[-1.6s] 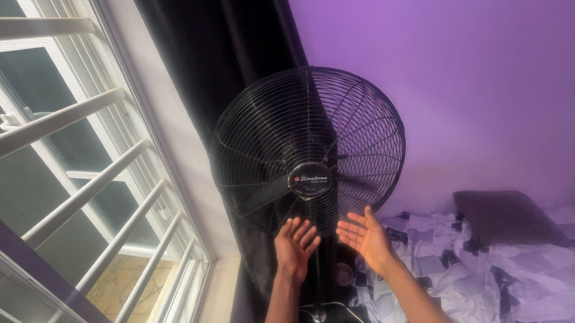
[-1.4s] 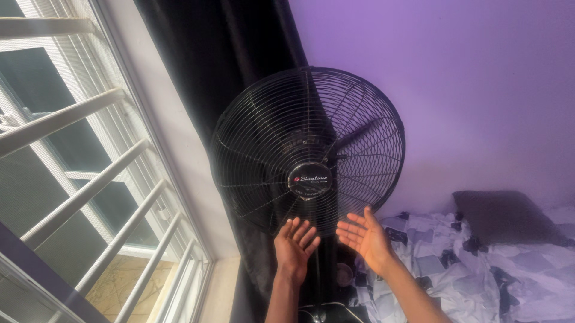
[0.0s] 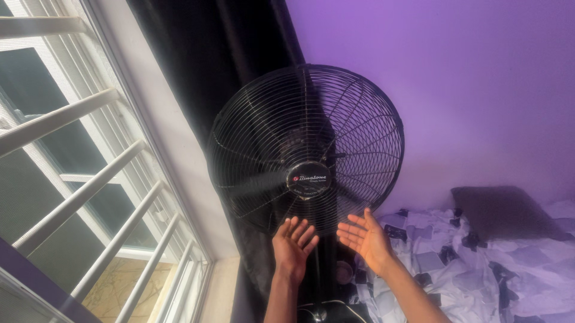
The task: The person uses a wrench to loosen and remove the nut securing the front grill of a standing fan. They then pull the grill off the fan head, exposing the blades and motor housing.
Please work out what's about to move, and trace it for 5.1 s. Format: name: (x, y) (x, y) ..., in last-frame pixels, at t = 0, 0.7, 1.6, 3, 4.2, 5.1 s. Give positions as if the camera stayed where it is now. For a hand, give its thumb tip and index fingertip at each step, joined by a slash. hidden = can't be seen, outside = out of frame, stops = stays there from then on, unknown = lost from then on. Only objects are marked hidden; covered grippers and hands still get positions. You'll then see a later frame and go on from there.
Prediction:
left hand: (286, 221)/(296, 218) (287, 221)/(297, 218) (287, 221)/(297, 219) (318, 221)/(322, 215) (318, 220)/(295, 203) (300, 195)/(306, 193)
right hand: (369, 209)/(349, 217) (369, 209)/(347, 217) (370, 208)/(349, 216) (343, 209)/(323, 215) (331, 207)/(332, 201) (357, 185)/(350, 189)

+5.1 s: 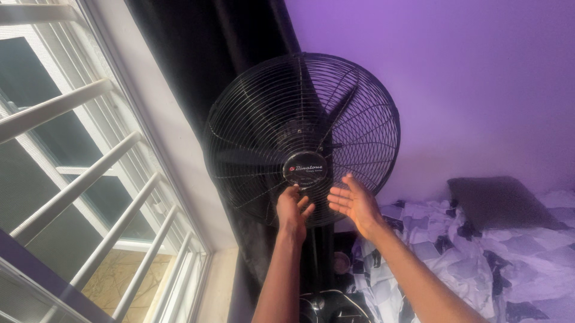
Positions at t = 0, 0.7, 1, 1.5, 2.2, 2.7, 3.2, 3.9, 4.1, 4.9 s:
right hand: (350, 175)/(344, 180) (351, 175)/(340, 181) (350, 175)/(337, 182) (349, 176)/(337, 183) (348, 177)/(336, 184) (348, 177)/(335, 183) (348, 179)/(335, 186) (349, 182)/(337, 189) stops

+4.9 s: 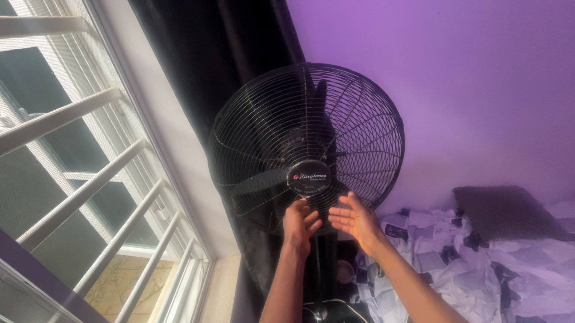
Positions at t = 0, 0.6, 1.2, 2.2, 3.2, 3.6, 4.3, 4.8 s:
small silver wrench: hidden hidden hidden hidden outside outside (230, 315) (230, 290)
left hand: (301, 201)/(303, 201) (301, 201)/(305, 201) (301, 201)/(305, 201) (301, 200)/(305, 199) (236, 303)/(240, 298) (209, 305)/(214, 299) (229, 320)/(226, 320) (221, 280)/(218, 277)

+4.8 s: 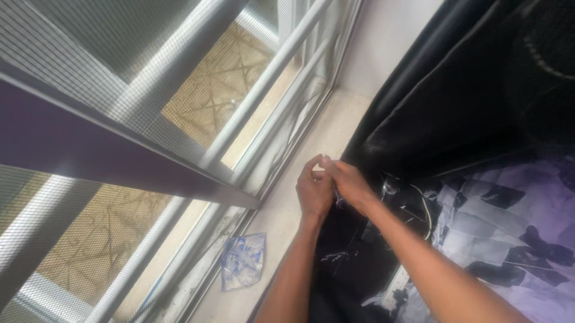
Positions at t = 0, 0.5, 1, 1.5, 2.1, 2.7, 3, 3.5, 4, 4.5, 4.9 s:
small silver wrench: (331, 184) (451, 206) outside outside outside outside hidden outside outside hidden hidden
black standing fan: (544, 67) (544, 67) (544, 67) (544, 67) (544, 67) (544, 67) (544, 67) (544, 67) outside outside outside
left hand: (329, 169)/(323, 159) (464, 181)/(448, 182) outside unknown
right hand: (326, 160)/(318, 166) (455, 187)/(426, 181) outside outside outside outside unknown

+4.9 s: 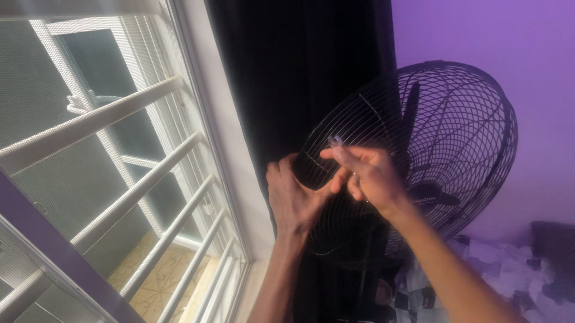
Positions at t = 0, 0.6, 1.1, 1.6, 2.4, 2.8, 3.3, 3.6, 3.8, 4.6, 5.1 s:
small silver wrench: (348, 164) (285, 172) (283, 160) (282, 152) (291, 91) (265, 169) (279, 165) (283, 165) (279, 157) (279, 158) (286, 158)
black standing fan: (402, 166) (386, 166) (379, 163) stops
left hand: (343, 177)/(294, 158) (331, 191)/(304, 167) (336, 189)/(302, 158) (338, 192)/(307, 155) (331, 184)/(300, 153) (330, 187)/(307, 162) (333, 184)/(299, 161) (334, 184)/(298, 158) (332, 184)/(297, 157) (332, 186)/(295, 149) (334, 185)/(295, 150)
right hand: (339, 148)/(324, 156) (296, 155)/(284, 153) (299, 145)/(293, 144) (299, 140)/(296, 139) (307, 60)/(295, 75) (272, 145)/(258, 142) (290, 150)/(283, 146) (296, 151)/(290, 147) (293, 144)/(291, 139) (300, 141)/(288, 143) (306, 141)/(290, 143)

